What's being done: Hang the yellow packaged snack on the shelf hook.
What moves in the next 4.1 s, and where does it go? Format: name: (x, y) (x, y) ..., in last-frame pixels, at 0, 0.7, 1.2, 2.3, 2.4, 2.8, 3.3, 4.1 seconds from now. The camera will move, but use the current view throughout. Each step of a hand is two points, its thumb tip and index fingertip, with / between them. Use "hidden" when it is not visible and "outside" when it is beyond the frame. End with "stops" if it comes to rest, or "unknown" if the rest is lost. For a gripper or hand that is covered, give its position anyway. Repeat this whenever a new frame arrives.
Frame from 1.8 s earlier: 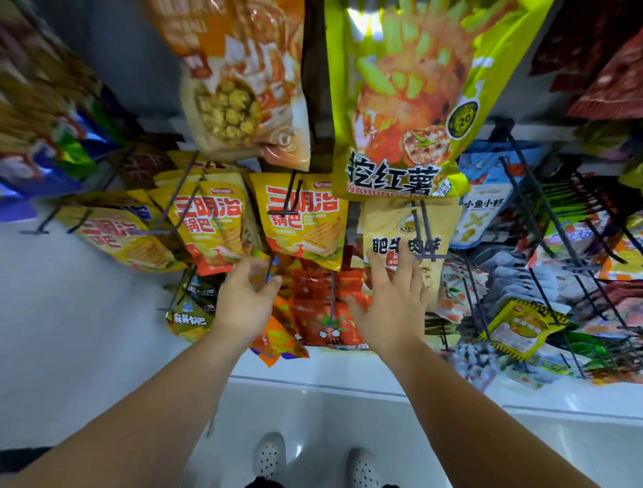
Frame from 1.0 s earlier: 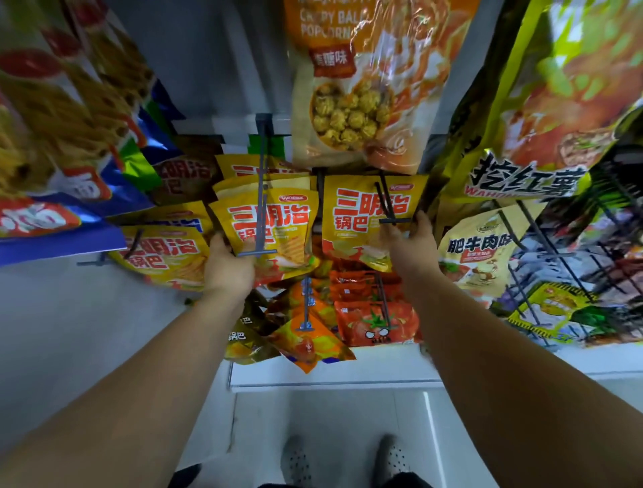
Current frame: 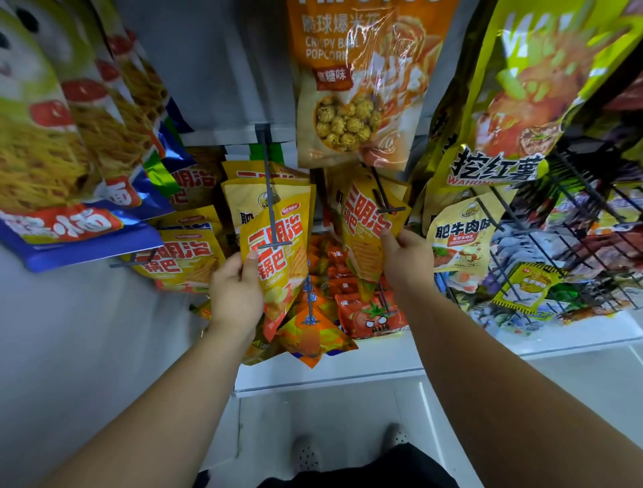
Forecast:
yellow sandwich rice crust packet: (276, 264) (269, 306) (200, 376) (135, 397) (140, 394) (154, 382) (145, 358) (182, 324)
yellow sandwich rice crust packet: (367, 234) (381, 287) (312, 306) (192, 293) (195, 289) (182, 269) (187, 245) (179, 231)
left hand: (252, 250)/(266, 251) (230, 283)/(246, 277) (138, 371)/(170, 370) (53, 412)/(101, 389) (58, 407)/(103, 385) (81, 390)/(121, 370) (78, 363)/(117, 346) (119, 307)/(148, 304)
right hand: (385, 228)/(387, 257) (405, 263)/(395, 279) (313, 288)/(310, 289) (180, 253)/(190, 261) (187, 244)/(195, 253) (204, 312)/(189, 285) (203, 274)/(169, 248) (208, 260)/(209, 271)

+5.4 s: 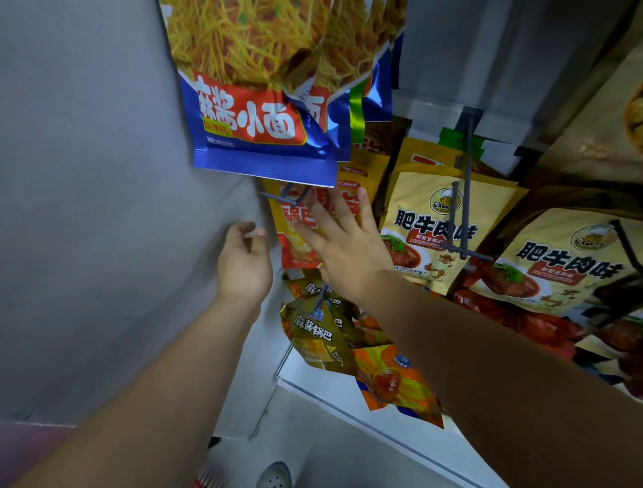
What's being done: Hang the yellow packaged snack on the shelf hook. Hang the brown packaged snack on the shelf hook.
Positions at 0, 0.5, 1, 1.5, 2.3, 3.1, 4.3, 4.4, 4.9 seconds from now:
yellow sandwich rice crust packet: (309, 223) (320, 214) stops
tan-brown beef flavor snack packet: (439, 229) (439, 229) (439, 229) (438, 229) (449, 261) (471, 376) outside outside outside
tan-brown beef flavor snack packet: (563, 264) (563, 264) (563, 264) (555, 261) (581, 288) (620, 402) outside outside outside
left hand: (261, 224)/(261, 225) (311, 243)/(314, 245) (418, 246)/(389, 215) (406, 237)/(399, 234) (415, 244)/(434, 248) (419, 333)/(452, 339) outside outside outside
right hand: (328, 261)/(300, 213) (358, 273)/(339, 234) (551, 299)/(588, 283) (577, 276)/(605, 276) (614, 291)/(597, 314) outside outside outside outside

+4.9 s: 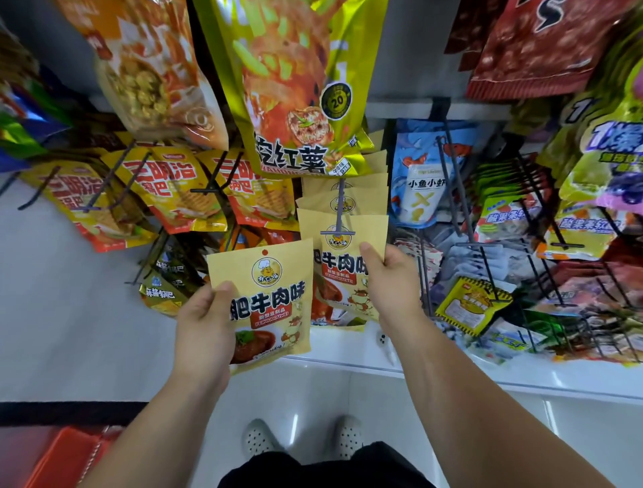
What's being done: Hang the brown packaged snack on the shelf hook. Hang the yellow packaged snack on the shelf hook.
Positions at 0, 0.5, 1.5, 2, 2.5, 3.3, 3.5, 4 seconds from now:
tan-brown beef flavor snack packet: (264, 304) (281, 294) (288, 300) (330, 276) (336, 278) (342, 223) (346, 221) (351, 230)
tan-brown beef flavor snack packet: (343, 268) (343, 230) (343, 214) (345, 208) (345, 208) hidden hidden hidden
left hand: (229, 284)/(249, 283) (247, 278)/(266, 276) (251, 282)/(272, 281) (295, 252)/(313, 249) (298, 252)/(315, 254) (304, 217)/(298, 219) (297, 237)/(286, 234) (188, 251)/(175, 245)
right hand: (363, 240)/(359, 259) (358, 234)/(386, 222) (353, 246)/(340, 219) (369, 242)/(369, 248) (372, 239)/(375, 256) (339, 266)/(317, 228) (340, 264)/(322, 220) (267, 278)/(277, 245)

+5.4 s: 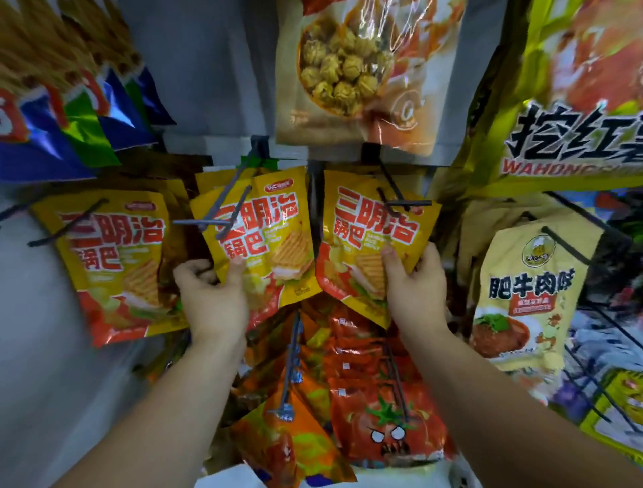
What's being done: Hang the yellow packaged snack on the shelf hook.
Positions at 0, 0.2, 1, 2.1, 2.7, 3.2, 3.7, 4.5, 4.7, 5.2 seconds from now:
yellow sandwich rice crust packet: (261, 244) (259, 246) (266, 263) (254, 342) (223, 365) outside outside outside outside (2, 411)
yellow sandwich rice crust packet: (372, 244) (366, 248) (368, 249) (397, 322) (387, 357) (206, 366) (90, 335) (112, 297) (123, 281) (134, 285)
left hand: (236, 256)/(211, 262) (249, 254)/(226, 249) (277, 278)/(247, 261) (259, 359)/(217, 320) (225, 397)/(175, 340) (9, 470)/outside outside outside outside (10, 436)/outside
right hand: (388, 247)/(394, 243) (373, 254)/(374, 256) (369, 258)/(386, 245) (396, 330)/(413, 307) (397, 357)/(402, 335) (212, 368)/(212, 340) (87, 333)/(101, 304) (118, 339)/(101, 281) (119, 344)/(91, 285) (103, 317)/(96, 264)

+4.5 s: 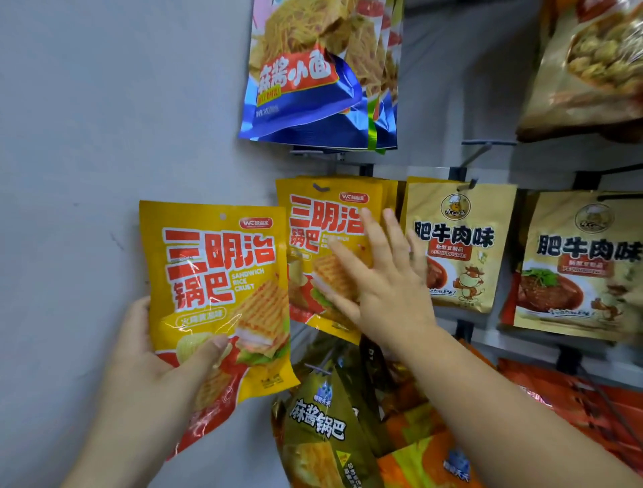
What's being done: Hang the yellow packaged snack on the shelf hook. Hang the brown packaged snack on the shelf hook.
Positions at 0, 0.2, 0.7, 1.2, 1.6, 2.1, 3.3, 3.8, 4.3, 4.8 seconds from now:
yellow sandwich rice crust packet: (219, 314) (226, 316) (260, 294) (313, 262) (313, 272) (322, 261) (307, 257) stops
yellow sandwich rice crust packet: (330, 254) (332, 251) (346, 249) hidden hidden hidden hidden hidden hidden hidden
tan-brown beef flavor snack packet: (455, 244) (455, 244) (455, 244) (455, 244) (455, 244) (455, 244) (455, 244) (445, 246) (471, 243) (465, 256)
left hand: (229, 339)/(196, 302) (235, 333)/(204, 295) (258, 315)/(232, 275) (305, 282)/(291, 244) (300, 287)/(291, 252) (303, 275)/(290, 253) (467, 292)/(447, 250) (471, 264)/(415, 228) (472, 255)/(425, 242) (440, 231)/(451, 230)
right hand: (324, 289)/(335, 231) (318, 300)/(313, 244) (328, 259)/(328, 224) (316, 254)/(323, 203) (304, 260)/(310, 207) (297, 260)/(308, 204) (524, 272)/(558, 241) (591, 270)/outside (588, 255)/(615, 260) (624, 252)/(607, 276)

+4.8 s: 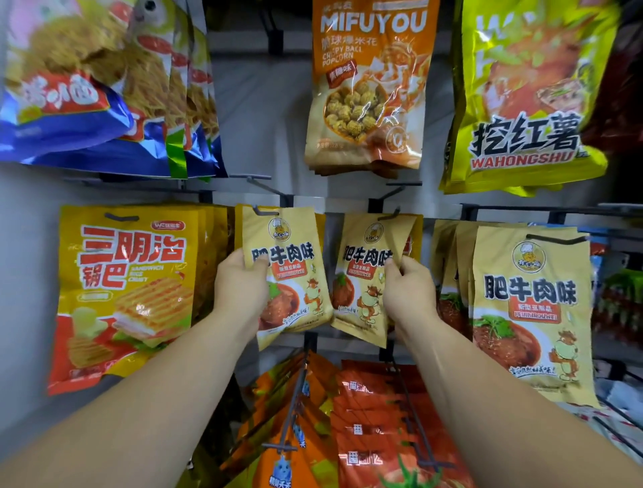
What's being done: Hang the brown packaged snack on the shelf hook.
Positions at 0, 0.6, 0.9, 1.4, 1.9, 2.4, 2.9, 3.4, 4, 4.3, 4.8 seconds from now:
tan-brown beef flavor snack packet: (284, 274) (264, 295) (265, 298) (355, 329) (437, 345) (445, 342) (461, 367) (458, 379) (566, 337) (579, 331) (577, 334)
tan-brown beef flavor snack packet: (370, 275) (394, 296) (404, 290) (495, 349) (586, 342) (567, 335) (547, 319) (524, 308) hidden hidden hidden
left hand: (260, 253)/(270, 251) (225, 261)/(245, 265) (218, 260)/(241, 262) (311, 292)/(338, 289) (386, 303)/(419, 303) (397, 301)/(429, 300) (403, 324)/(440, 322) (403, 337)/(433, 327) (500, 292)/(537, 289) (516, 287)/(547, 287) (515, 288)/(541, 288)
right hand: (391, 259)/(381, 278) (433, 259)/(423, 291) (452, 250)/(445, 286) (541, 303)/(523, 334) outside/(632, 336) (634, 292)/(603, 324) (515, 336)/(529, 274) (483, 318)/(497, 260) outside/(616, 264) (633, 249)/(640, 254) (631, 251)/(639, 254)

